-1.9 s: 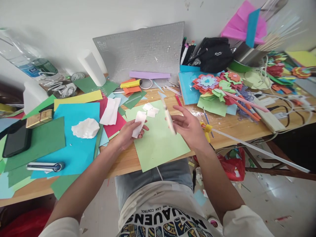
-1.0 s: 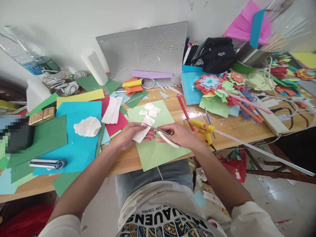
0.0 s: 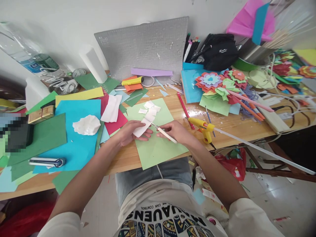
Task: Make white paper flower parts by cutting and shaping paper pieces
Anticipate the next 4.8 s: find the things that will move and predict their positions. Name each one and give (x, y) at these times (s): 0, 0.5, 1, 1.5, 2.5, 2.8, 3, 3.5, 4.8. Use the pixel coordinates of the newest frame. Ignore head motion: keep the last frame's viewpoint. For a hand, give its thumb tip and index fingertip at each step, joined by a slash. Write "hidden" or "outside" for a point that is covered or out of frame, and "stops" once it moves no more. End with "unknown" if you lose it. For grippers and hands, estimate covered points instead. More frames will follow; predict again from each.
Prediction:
white-handled scissors: (161, 130) (165, 129) (160, 131) (159, 132) (162, 128) (165, 127) (162, 131) (158, 132) (171, 122)
white tissue paper strip: (142, 128) (142, 123) (144, 124) (143, 126) (142, 122) (141, 116) (141, 116) (142, 120) (142, 122)
left hand: (147, 125)/(150, 127) (145, 122)/(149, 120) (147, 123)/(150, 125) (148, 124)/(150, 127) (146, 122)/(147, 123) (143, 118)/(145, 117) (146, 121)/(145, 118) (148, 124)/(148, 119) (148, 123)/(147, 125)
right hand: (156, 137)/(156, 133) (159, 136)/(162, 135) (155, 138)/(158, 135) (155, 137)/(157, 137) (157, 134)/(159, 134) (159, 133)/(160, 133) (155, 137)/(160, 136) (153, 139)/(154, 137) (171, 124)/(173, 125)

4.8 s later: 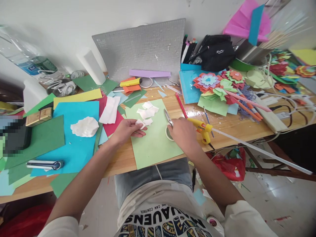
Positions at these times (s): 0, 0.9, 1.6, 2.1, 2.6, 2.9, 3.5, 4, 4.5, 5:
white tissue paper strip: (141, 123) (141, 124) (143, 127) (150, 125) (146, 126) (144, 127) stops
left hand: (146, 124)/(145, 126) (143, 124)/(144, 122) (145, 126)/(143, 130) (138, 125)/(134, 131) (145, 127)/(146, 125) (145, 126)/(144, 125) (141, 124)/(141, 124) (145, 127)/(145, 125) (144, 125)/(143, 127) (140, 120)/(141, 125)
right hand: (169, 125)/(171, 125) (148, 124)/(147, 124) (144, 126)/(144, 128) (149, 123)/(151, 126) (144, 128)/(147, 131) (149, 122)/(148, 125) (154, 118)/(153, 120) (145, 126)/(147, 126) (146, 124)/(146, 125) (147, 122)/(147, 125)

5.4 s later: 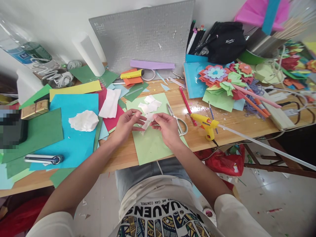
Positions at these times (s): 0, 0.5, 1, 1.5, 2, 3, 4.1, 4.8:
small white tissue square: (150, 116) (150, 116) (150, 116) (150, 116) (150, 116) (150, 116) (143, 112) (148, 113)
left hand: (143, 115)/(142, 116) (143, 115)/(143, 115) (133, 115)/(132, 111) (129, 110)/(129, 107) (136, 108)/(136, 105) (128, 101)/(131, 98) (141, 110)/(138, 112) (141, 112)/(137, 111)
right hand: (153, 114)/(153, 118) (148, 116)/(149, 120) (142, 133)/(144, 129) (143, 137)/(147, 128) (144, 140)/(153, 124) (144, 131)/(144, 123) (145, 111)/(145, 111) (150, 109)/(148, 112)

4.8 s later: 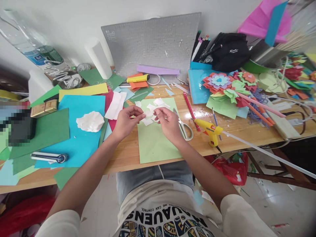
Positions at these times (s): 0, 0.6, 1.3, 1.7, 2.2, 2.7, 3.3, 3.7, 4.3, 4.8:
left hand: (147, 116)/(143, 114) (137, 99)/(138, 93) (154, 118)/(152, 121) (155, 118)/(152, 122) (155, 119)/(153, 120) (157, 122)/(154, 117) (145, 107)/(143, 110) (155, 117)/(150, 108) (155, 119)/(157, 119) (137, 101)/(139, 102)
right hand: (156, 112)/(153, 115) (152, 120)/(150, 123) (153, 116)/(153, 118) (153, 116)/(154, 120) (154, 115)/(158, 124) (154, 114)/(158, 124) (153, 118)/(155, 123) (155, 117)/(157, 121) (153, 117)/(153, 121) (152, 118)/(154, 121)

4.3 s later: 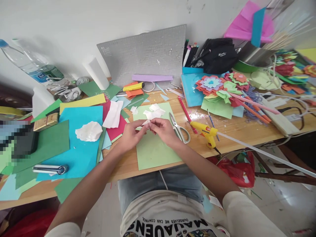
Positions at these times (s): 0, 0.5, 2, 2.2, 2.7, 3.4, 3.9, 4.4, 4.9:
left hand: (149, 126)/(153, 125) (133, 109)/(135, 109) (138, 116)/(140, 120) (143, 119)/(143, 122) (147, 123)/(148, 125) (133, 111)/(134, 106) (143, 127)/(144, 128) (133, 119)/(136, 116) (141, 123)/(140, 124)

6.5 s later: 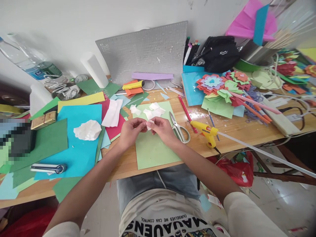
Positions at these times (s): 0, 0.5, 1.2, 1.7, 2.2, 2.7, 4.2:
left hand: (148, 123)/(147, 125) (148, 123)/(146, 118) (145, 119)/(144, 122) (134, 112)/(135, 112) (136, 117)/(138, 105) (150, 124)/(151, 123) (133, 109)/(136, 108)

